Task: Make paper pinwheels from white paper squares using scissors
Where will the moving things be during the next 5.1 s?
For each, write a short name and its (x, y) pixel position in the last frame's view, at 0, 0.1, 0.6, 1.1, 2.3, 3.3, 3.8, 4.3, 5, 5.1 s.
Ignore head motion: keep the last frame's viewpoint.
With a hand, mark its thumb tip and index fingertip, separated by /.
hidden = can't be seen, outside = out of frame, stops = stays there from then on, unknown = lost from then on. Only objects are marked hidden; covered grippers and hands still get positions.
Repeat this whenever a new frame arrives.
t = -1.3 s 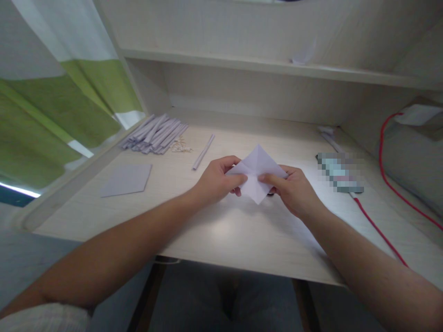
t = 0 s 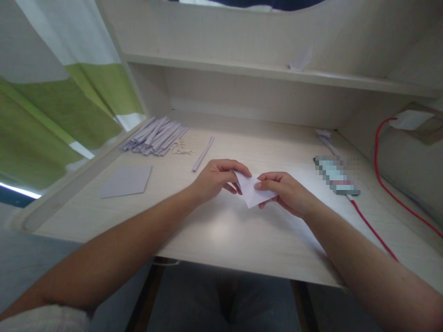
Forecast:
creased white paper square: (252, 190) (252, 186) (254, 173) (260, 189) (259, 191) (257, 188) (256, 184) (256, 180) (250, 166) (251, 167)
left hand: (238, 181)/(249, 174) (238, 177)/(248, 165) (253, 186)/(245, 196) (251, 197)/(241, 203) (245, 198)/(237, 201) (245, 193)/(237, 197) (244, 190)/(239, 196) (243, 189)/(239, 194) (242, 177)/(232, 186) (242, 177)/(232, 186)
right hand: (253, 186)/(252, 189) (254, 183)/(254, 187) (258, 174)/(252, 178) (264, 166)/(265, 176) (266, 169)/(268, 171) (264, 168)/(264, 171) (262, 169)/(261, 173) (261, 171)/(259, 173) (260, 173)/(261, 178) (260, 172)/(261, 178)

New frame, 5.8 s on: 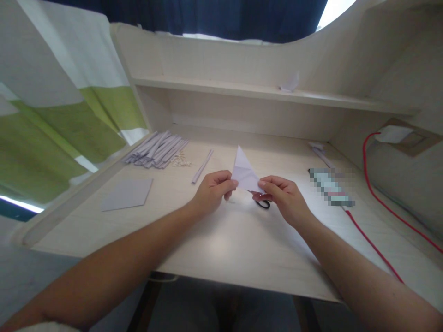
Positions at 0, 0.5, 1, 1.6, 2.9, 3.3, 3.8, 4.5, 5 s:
creased white paper square: (244, 173) (241, 171) (238, 167) (239, 177) (255, 197) (256, 193) (252, 192) (245, 190) (242, 185)
left hand: (238, 184)/(231, 195) (236, 179)/(230, 191) (233, 177)/(227, 188) (226, 171)/(222, 156) (241, 193)/(249, 189) (239, 191)/(251, 187) (233, 188)/(247, 186) (242, 183)/(239, 188) (241, 181)/(239, 186)
right hand: (257, 183)/(255, 187) (257, 182)/(256, 187) (257, 182)/(257, 188) (262, 184)/(263, 190) (250, 192)/(253, 197) (257, 185)/(258, 190) (267, 171)/(250, 191) (247, 194)/(247, 195) (250, 190)/(251, 199)

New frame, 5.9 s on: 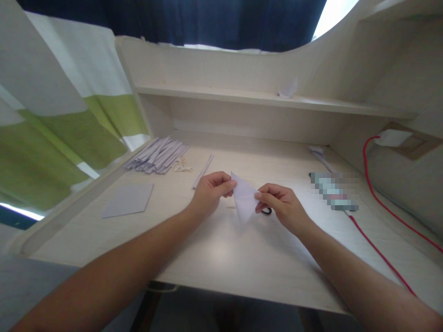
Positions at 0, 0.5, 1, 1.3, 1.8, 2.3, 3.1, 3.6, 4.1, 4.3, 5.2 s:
creased white paper square: (244, 196) (248, 196) (250, 182) (252, 180) (253, 175) (242, 193) (247, 192) (248, 193) (233, 180) (233, 178) (236, 31)
black-handled scissors: (262, 207) (262, 207) (262, 207) (262, 207) (262, 207) (262, 207) (262, 207) (262, 207) (262, 207) (257, 203) (287, 118)
left hand: (239, 182)/(233, 190) (242, 185)/(234, 195) (250, 196)/(240, 206) (249, 196)/(239, 208) (246, 195)/(240, 202) (237, 181)/(234, 188) (242, 187)/(237, 193) (246, 196)/(243, 197) (231, 181)/(231, 182) (228, 177)/(228, 178) (223, 13)/(223, 42)
right hand: (254, 193)/(257, 201) (257, 190)/(258, 197) (263, 183)/(262, 190) (264, 182)/(263, 188) (264, 180)/(265, 189) (255, 195)/(254, 199) (253, 196)/(256, 184) (254, 193)/(253, 192) (259, 190)/(261, 192) (264, 204)/(266, 201) (260, 158)/(262, 168)

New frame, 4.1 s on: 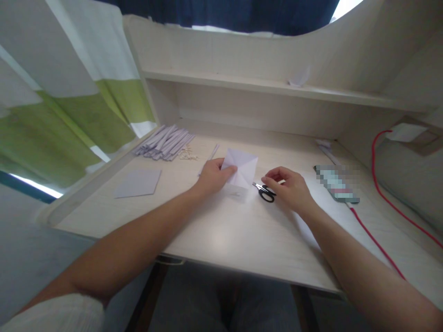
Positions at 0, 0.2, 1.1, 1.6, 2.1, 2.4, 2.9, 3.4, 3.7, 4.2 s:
creased white paper square: (239, 169) (238, 166) (256, 8) outside outside outside outside outside outside outside
black-handled scissors: (262, 190) (262, 189) (298, 101) hidden hidden hidden hidden hidden hidden hidden
left hand: (236, 169)/(236, 171) (234, 165)/(234, 167) outside/(242, 20) unknown
right hand: (263, 179)/(265, 181) (267, 193)/(269, 191) (268, 144)/(269, 155) (329, 142)/(312, 144) (305, 166)/(291, 163) (303, 169)/(293, 162) (299, 156)/(297, 156) (297, 157)/(296, 155) (299, 157)/(295, 153) (295, 156)/(295, 153)

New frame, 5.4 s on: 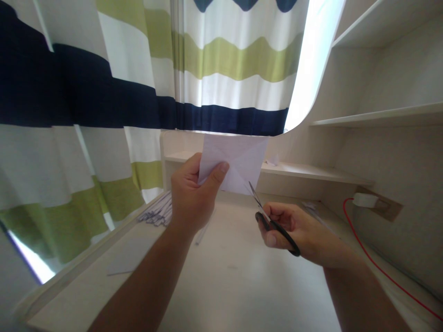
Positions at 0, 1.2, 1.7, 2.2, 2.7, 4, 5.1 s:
creased white paper square: (233, 163) (233, 164) (234, 164) (232, 163) (232, 163) (241, 171) (239, 171)
left hand: (229, 165)/(224, 167) (231, 165)/(224, 168) (231, 166)/(225, 169) (230, 165)/(226, 170) (228, 165)/(227, 171) (236, 170)/(231, 185) (236, 170)/(231, 185)
right hand: (261, 247)/(268, 234) (262, 242)/(265, 233) (260, 238)/(267, 232) (258, 241)/(272, 233) (256, 239)/(275, 234) (257, 238)/(271, 231) (255, 233)/(273, 232)

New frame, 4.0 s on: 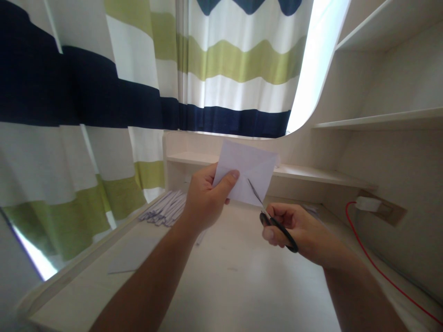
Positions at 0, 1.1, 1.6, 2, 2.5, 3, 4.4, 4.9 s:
creased white paper square: (244, 172) (242, 173) (245, 173) (244, 173) (245, 173) (246, 173) (272, 187) (271, 185)
black-handled scissors: (268, 215) (268, 213) (268, 213) (268, 213) (268, 213) (269, 213) (317, 187) (310, 186)
left hand: (239, 171)/(234, 187) (239, 171)/(233, 187) (240, 172)/(235, 188) (240, 172)/(235, 188) (241, 172)/(235, 189) (241, 172)/(236, 189) (271, 199)/(265, 202) (266, 194)/(260, 199)
right hand: (259, 240)/(273, 234) (257, 235)/(274, 234) (257, 234)/(275, 233) (258, 236)/(276, 233) (257, 233)/(275, 233) (257, 231)/(276, 233) (281, 190)/(300, 192) (277, 191)/(288, 189)

